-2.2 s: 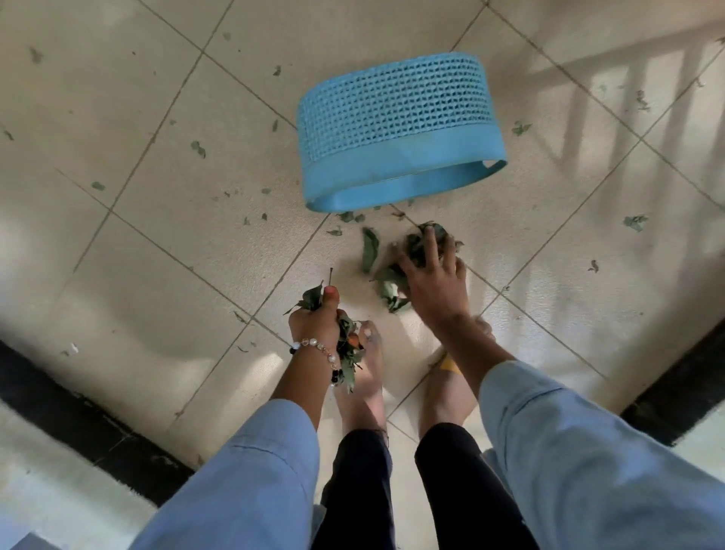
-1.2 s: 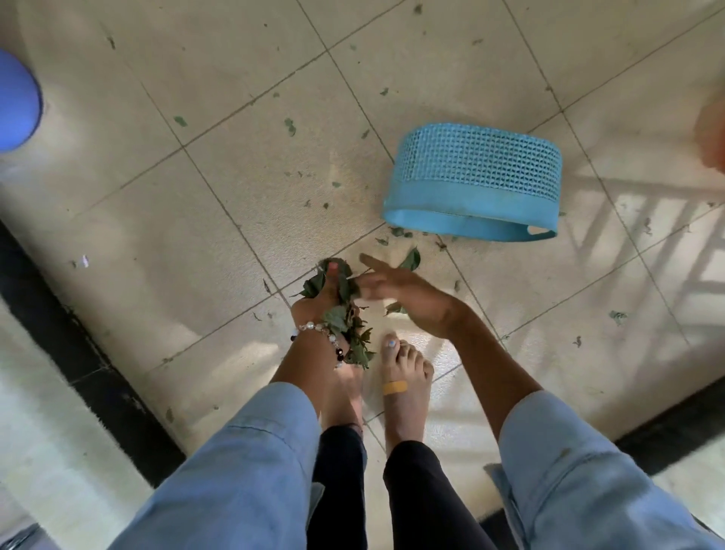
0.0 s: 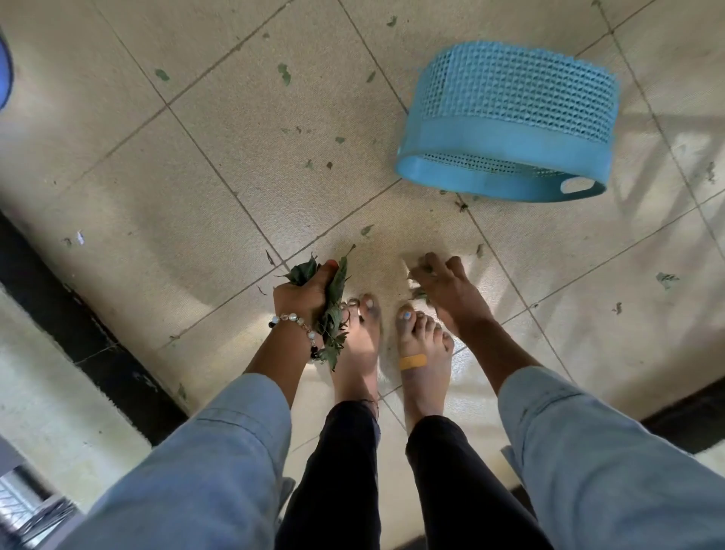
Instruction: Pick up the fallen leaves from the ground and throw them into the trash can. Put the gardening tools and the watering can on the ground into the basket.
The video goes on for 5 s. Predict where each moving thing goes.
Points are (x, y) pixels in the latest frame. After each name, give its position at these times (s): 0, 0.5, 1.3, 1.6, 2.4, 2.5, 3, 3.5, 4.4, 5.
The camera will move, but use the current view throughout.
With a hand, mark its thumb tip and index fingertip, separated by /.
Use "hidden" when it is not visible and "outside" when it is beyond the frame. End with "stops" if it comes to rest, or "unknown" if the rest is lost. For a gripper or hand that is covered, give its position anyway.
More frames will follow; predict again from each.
bunch of green leaves: (325, 304) (303, 314) hidden hidden outside outside outside outside hidden hidden
left hand: (339, 259)/(329, 283) (313, 270)/(308, 294) unknown
right hand: (435, 287)/(419, 273) (383, 254)/(378, 251) unknown

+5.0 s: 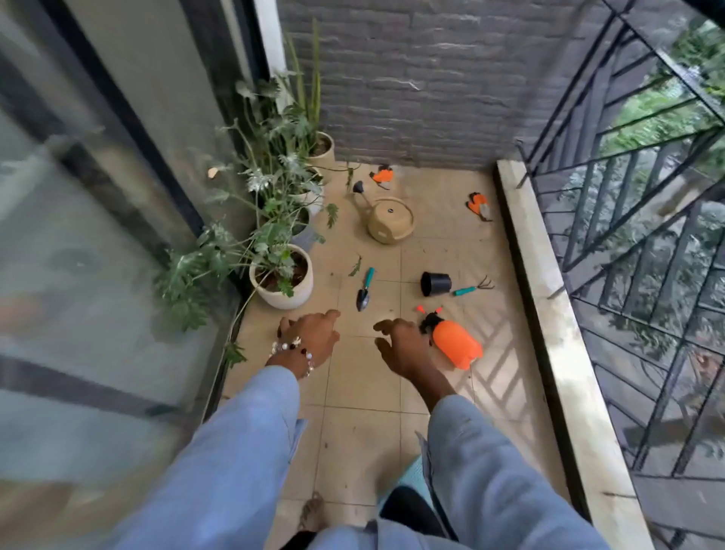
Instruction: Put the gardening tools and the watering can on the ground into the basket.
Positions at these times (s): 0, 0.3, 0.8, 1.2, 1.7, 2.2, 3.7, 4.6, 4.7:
beige watering can: (390, 220) (390, 220) (390, 220) (390, 220) (390, 220) (390, 220) (449, 141) (460, 235) (446, 251)
left hand: (332, 324)/(336, 305) (354, 266)/(358, 257) (392, 191)/(395, 186) (403, 151)/(399, 151) (421, 111)/(420, 113) (423, 109)/(421, 112) (453, 115)/(454, 111) (498, 207)/(501, 206) (491, 224)/(492, 220)
right hand: (377, 337)/(375, 326) (397, 277)/(396, 269) (434, 192)/(431, 193) (441, 153)/(438, 156) (456, 108)/(453, 112) (457, 114)/(455, 119) (443, 141)/(445, 142) (449, 213)/(451, 225) (441, 227)/(441, 242)

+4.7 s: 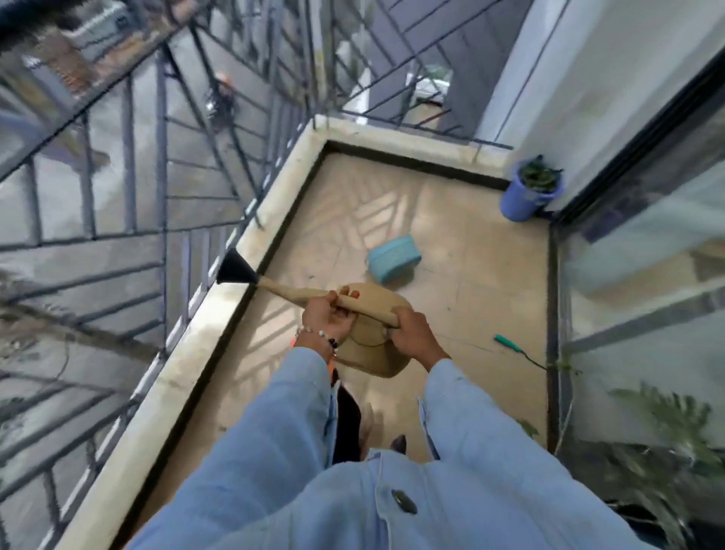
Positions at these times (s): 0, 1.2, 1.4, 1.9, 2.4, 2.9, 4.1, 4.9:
beige watering can: (372, 328) (489, 160) (502, 137) (478, 121) (443, 153) (438, 164) (431, 168) (431, 168)
left hand: (339, 296)/(344, 289) (504, 129)/(506, 119) (518, 108)/(518, 106) (472, 93)/(473, 95) (439, 134)/(442, 136) (435, 147)/(438, 148) (421, 216)/(412, 219) (345, 370)/(340, 371)
right hand: (387, 330)/(389, 318) (534, 118)/(528, 112) (542, 101)/(534, 84) (503, 101)/(499, 102) (468, 142)/(465, 142) (464, 159)/(458, 157) (410, 172)/(408, 176) (307, 322)/(307, 326)

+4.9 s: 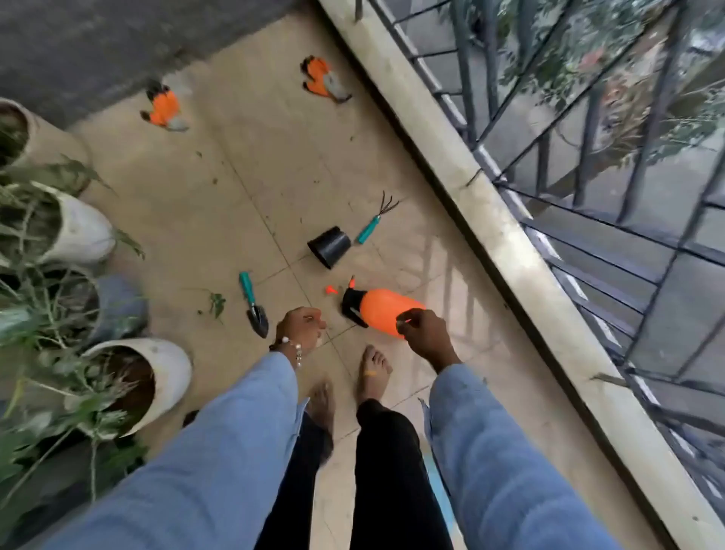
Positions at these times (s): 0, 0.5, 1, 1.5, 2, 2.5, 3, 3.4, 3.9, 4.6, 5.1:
orange spray bottle: (383, 311) (383, 311) (389, 306) (437, 304) outside outside outside outside outside outside outside
left hand: (316, 322)/(321, 317) (321, 297)/(323, 296) (324, 296)/(329, 293) (375, 343)/(399, 313) outside outside outside outside outside outside outside
right hand: (398, 321)/(396, 320) (350, 280)/(353, 271) (375, 294)/(371, 287) (443, 351)/(449, 331) outside outside outside outside outside outside outside

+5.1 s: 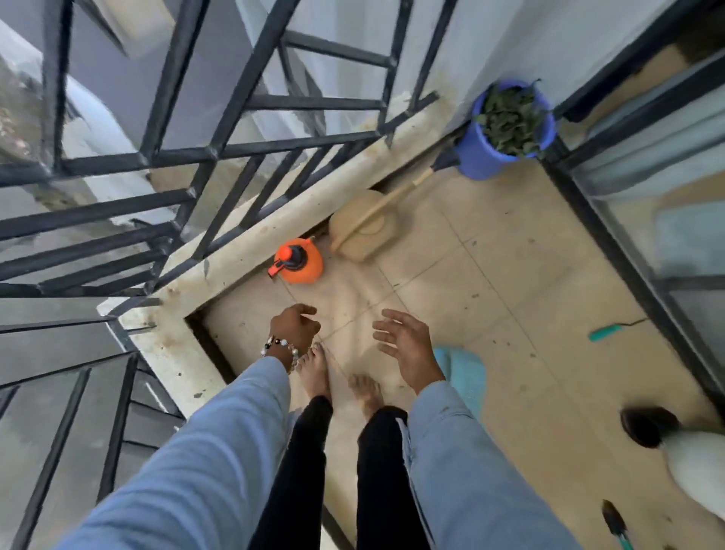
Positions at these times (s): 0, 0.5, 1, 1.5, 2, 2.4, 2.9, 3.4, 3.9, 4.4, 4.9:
light blue plastic basket: (462, 380) (462, 380) (458, 390) (415, 405) (307, 426) (285, 421) (281, 429) stops
left hand: (313, 327)/(316, 316) (424, 420)/(421, 414) (424, 411)/(432, 427) (401, 458)/(405, 456) (325, 466)/(320, 459) (309, 453)/(297, 448) (318, 510)/(313, 499) outside outside outside outside
right hand: (384, 327)/(380, 315) (514, 395)/(507, 388) (451, 356)/(457, 348) (438, 385)/(427, 372) (312, 401)/(293, 394) (288, 397)/(268, 379) (300, 443)/(291, 440) outside outside outside outside

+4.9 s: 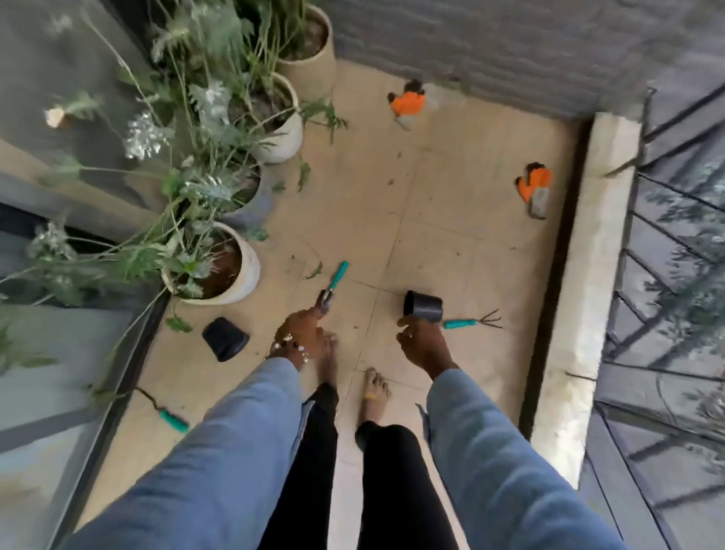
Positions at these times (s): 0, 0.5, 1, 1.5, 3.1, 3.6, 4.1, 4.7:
trowel with teal handle: (331, 287) (331, 287) (340, 292) (351, 295) outside outside outside outside
left hand: (317, 326)/(320, 309) (307, 306)/(301, 299) (306, 304)/(301, 298) (309, 278)/(312, 269) outside outside outside outside
right hand: (398, 332)/(396, 323) (342, 284)/(336, 269) (351, 292)/(348, 285) (366, 306)/(372, 297) outside outside outside outside

